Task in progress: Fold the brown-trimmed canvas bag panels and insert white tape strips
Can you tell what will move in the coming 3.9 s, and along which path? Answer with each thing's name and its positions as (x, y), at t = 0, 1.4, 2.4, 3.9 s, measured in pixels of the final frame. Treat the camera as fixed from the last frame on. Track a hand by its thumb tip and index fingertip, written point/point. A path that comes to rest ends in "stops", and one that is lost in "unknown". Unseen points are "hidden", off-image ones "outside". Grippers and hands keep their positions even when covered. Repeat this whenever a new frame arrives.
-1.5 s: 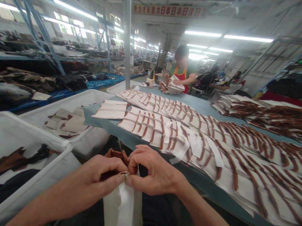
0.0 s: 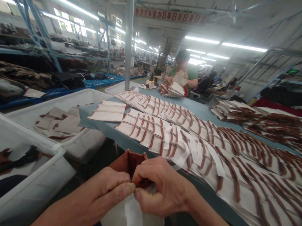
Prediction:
brown-trimmed canvas bag: (130, 195) (121, 205) (127, 211) outside
white tape strip: (134, 210) (83, 219) outside outside
left hand: (131, 182)/(123, 203) (92, 178)/(84, 198) (128, 187)/(126, 201) (120, 203)/(110, 215)
right hand: (139, 193)/(140, 195) (135, 201)/(146, 200) (133, 197)/(138, 189) (124, 197)/(124, 209)

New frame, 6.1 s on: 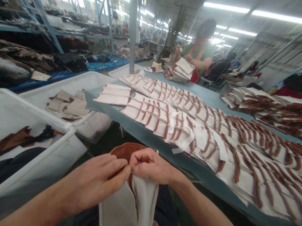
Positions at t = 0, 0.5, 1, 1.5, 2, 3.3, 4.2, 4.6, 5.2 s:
brown-trimmed canvas bag: (129, 188) (123, 192) (119, 189) (139, 189) (138, 187) (129, 185) (123, 196) (128, 195) (141, 190)
left hand: (118, 169)/(132, 173) (128, 177)/(114, 190) (106, 165)/(94, 181) (127, 180)/(126, 177) (137, 168)/(127, 176) (124, 162)/(122, 170) (117, 170)/(126, 177) unknown
right hand: (132, 175)/(136, 174) (130, 182)/(130, 185) (138, 175)/(141, 171) (129, 180)/(137, 175) (134, 175)/(136, 165) (134, 165)/(136, 166) (130, 177)/(131, 176) (138, 183)/(138, 182) (145, 179)/(147, 178)

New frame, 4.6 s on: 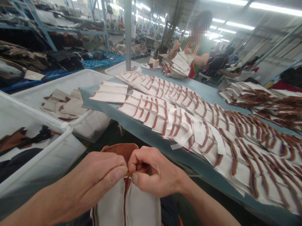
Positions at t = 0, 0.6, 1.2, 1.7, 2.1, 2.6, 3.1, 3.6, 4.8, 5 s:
brown-trimmed canvas bag: (126, 191) (139, 187) (138, 191) (129, 196) (133, 193) (150, 179) (145, 178) (140, 182) (133, 182) (132, 185)
right hand: (136, 180)/(135, 179) (142, 175)/(145, 175) (137, 176)/(140, 181) (138, 164)/(143, 176) (150, 173)/(155, 177) (144, 158)/(149, 163) (142, 155)/(146, 153) (139, 163)/(141, 159) (142, 163)/(141, 165) (140, 171)/(141, 171)

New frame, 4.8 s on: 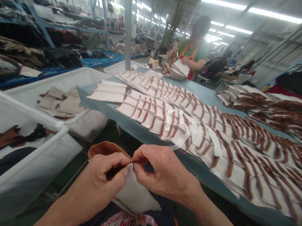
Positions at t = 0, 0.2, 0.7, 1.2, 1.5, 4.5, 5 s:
brown-trimmed canvas bag: (127, 185) (127, 188) (129, 192) (122, 194) (114, 199) hidden (129, 143)
white tape strip: (169, 121) (169, 121) (169, 121) (169, 121) (169, 121) (170, 108) (175, 124)
left hand: (126, 167)/(130, 179) (128, 168)/(123, 186) (126, 175)/(129, 186) (125, 169)/(118, 181) (125, 178)/(112, 188) unknown
right hand: (138, 165)/(136, 167) (135, 174)/(136, 174) (133, 175)/(136, 176) (125, 165)/(133, 170) (120, 164)/(123, 168) (172, 103)/(173, 109) (167, 118)/(165, 125)

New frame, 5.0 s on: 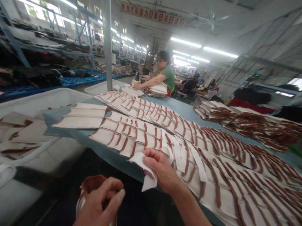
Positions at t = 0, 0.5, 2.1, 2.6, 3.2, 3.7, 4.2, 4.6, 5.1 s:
brown-trimmed canvas bag: (93, 198) outside hidden hidden outside outside outside outside outside
white tape strip: (146, 169) (122, 217) hidden hidden outside outside outside outside outside
left hand: (125, 187)/(123, 193) (109, 218)/(122, 193) unknown
right hand: (140, 158)/(142, 162) (115, 216)/(128, 214) unknown

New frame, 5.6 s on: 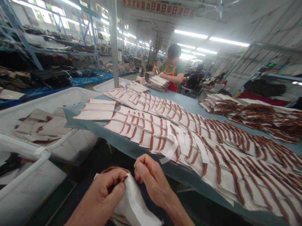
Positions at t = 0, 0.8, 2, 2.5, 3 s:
brown-trimmed canvas bag: (125, 201) (127, 201) (116, 210) (109, 217) (106, 207)
white tape strip: (137, 204) (123, 217) outside hidden hidden
left hand: (128, 182)/(129, 193) (117, 189)/(118, 201) (119, 193)/(102, 213) unknown
right hand: (138, 162)/(135, 172) (123, 195)/(134, 193) (124, 193)/(123, 203) (124, 183)/(133, 190) (119, 215)/(128, 216)

